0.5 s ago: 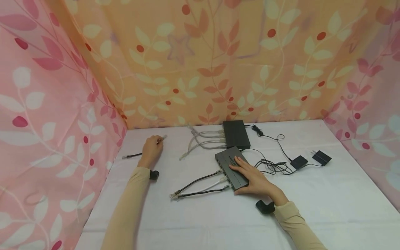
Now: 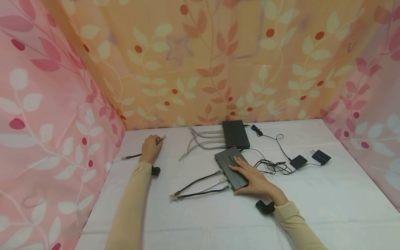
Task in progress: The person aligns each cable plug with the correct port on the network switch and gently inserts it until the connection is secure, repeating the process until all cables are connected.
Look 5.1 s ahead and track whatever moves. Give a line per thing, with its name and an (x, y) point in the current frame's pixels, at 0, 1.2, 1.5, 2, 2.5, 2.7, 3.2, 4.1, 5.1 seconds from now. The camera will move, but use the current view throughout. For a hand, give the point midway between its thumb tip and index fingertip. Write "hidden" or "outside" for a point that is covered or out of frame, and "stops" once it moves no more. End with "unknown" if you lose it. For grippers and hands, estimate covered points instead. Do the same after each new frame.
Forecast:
short black ethernet cable: (144, 153) (145, 154) (147, 157) (151, 160) (158, 165) (160, 167) (164, 169) (189, 178) (193, 175)
left hand: (159, 141) (160, 145) (162, 147) (167, 150) (175, 155) (177, 157) (182, 160) (207, 169) (212, 168)

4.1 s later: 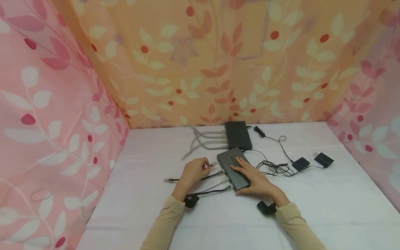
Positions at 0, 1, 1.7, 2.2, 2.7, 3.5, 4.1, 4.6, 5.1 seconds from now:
short black ethernet cable: (191, 176) (195, 174) (197, 171) (197, 171) (197, 165) (196, 161) stops
left hand: (209, 168) (214, 168) (217, 167) (217, 166) (217, 162) (216, 159) (208, 166) (202, 170) (203, 170)

